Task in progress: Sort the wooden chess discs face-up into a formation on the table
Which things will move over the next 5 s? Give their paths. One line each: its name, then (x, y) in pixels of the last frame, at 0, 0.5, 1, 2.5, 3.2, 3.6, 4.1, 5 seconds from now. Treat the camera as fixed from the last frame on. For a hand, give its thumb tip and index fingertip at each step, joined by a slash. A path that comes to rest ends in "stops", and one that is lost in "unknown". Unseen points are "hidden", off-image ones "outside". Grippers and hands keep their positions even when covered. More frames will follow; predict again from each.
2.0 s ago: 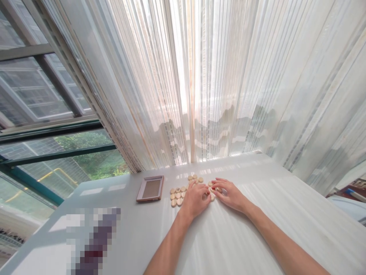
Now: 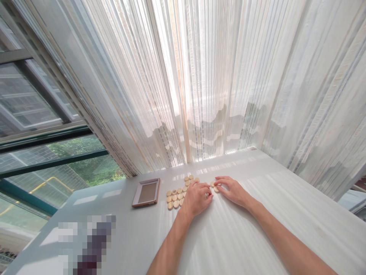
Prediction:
left hand: (211, 194)/(214, 197) (208, 193)/(212, 194) (195, 183)/(197, 182) (193, 178)/(192, 178) (199, 174)/(197, 175) (200, 176)/(200, 177) unknown
right hand: (218, 186)/(214, 185) (217, 188)/(213, 185) (215, 190)/(212, 187) (215, 181)/(211, 184) (208, 182)/(203, 182) (217, 176)/(213, 178) (229, 198)/(224, 200) (206, 207)/(196, 201)

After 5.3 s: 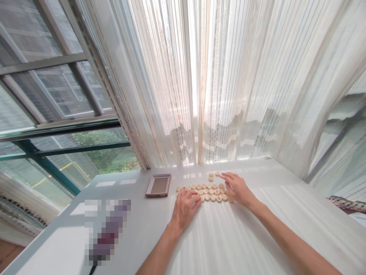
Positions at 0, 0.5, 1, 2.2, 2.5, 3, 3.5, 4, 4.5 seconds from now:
plain wooden disc: (217, 173) (217, 173) (217, 173) (216, 173) (223, 176) (233, 180) (234, 188) hidden hidden
plain wooden disc: (211, 174) (211, 174) (211, 174) (211, 174) (217, 175) (230, 182) (231, 184) hidden hidden
plain wooden disc: (211, 179) (225, 181) hidden hidden hidden hidden hidden hidden hidden
left hand: (199, 201)/(202, 200) (192, 199)/(196, 198) (191, 201)/(186, 187) (196, 197)/(194, 185) (193, 192)/(193, 186) (191, 190)/(193, 187) (191, 189)/(193, 187) (201, 205)/(196, 187) (205, 206)/(201, 184)
right hand: (226, 184)/(217, 178) (232, 182)/(223, 181) (224, 205)/(221, 183) (217, 174)/(212, 173) (224, 177)/(215, 174) (232, 180)/(230, 178) (235, 184)/(231, 183) (222, 202)/(218, 182) (218, 203)/(214, 183)

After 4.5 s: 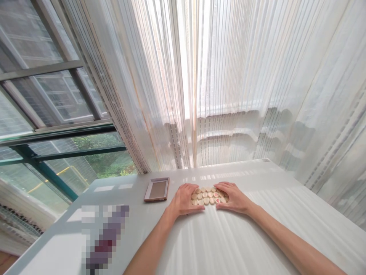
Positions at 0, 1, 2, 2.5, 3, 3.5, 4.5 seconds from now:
left hand: (204, 210)/(200, 188) (193, 207)/(188, 189) (193, 207)/(187, 188) (200, 209)/(193, 186) (203, 208)/(196, 188) (210, 207)/(204, 187) (185, 210)/(188, 210)
right hand: (218, 207)/(213, 186) (210, 203)/(208, 189) (223, 202)/(221, 196) (222, 206)/(219, 186) (216, 204)/(213, 184) (216, 204)/(213, 183) (211, 224)/(209, 222)

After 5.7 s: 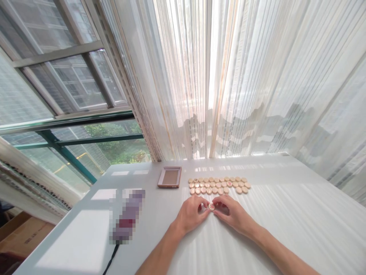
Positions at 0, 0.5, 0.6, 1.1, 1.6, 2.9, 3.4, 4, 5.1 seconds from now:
left hand: (209, 210)/(207, 210) (210, 212)/(210, 211) (210, 212)/(210, 211) (211, 212)/(208, 208) (212, 205)/(212, 201) (214, 209)/(214, 202) (215, 213)/(217, 205) (215, 209)/(214, 202) (215, 210)/(213, 203)

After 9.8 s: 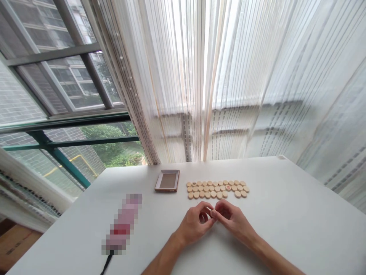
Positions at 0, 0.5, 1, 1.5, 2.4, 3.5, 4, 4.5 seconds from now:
wooden disc with red character: (212, 213) (212, 211) (213, 211) (218, 219) (258, 202) (245, 209) stops
left hand: (216, 219)/(214, 210) (214, 212)/(212, 208) (213, 211)/(212, 209) (217, 223)/(216, 212) (213, 219)/(215, 214) (194, 201)/(197, 200) (193, 180)/(194, 179) (192, 175)/(191, 176)
right hand: (214, 210)/(216, 213) (215, 213)/(215, 213) (215, 213)/(215, 212) (221, 216)/(222, 216) (259, 199)/(260, 201) (248, 213)/(246, 212) (252, 208)/(249, 206) (253, 207)/(250, 207)

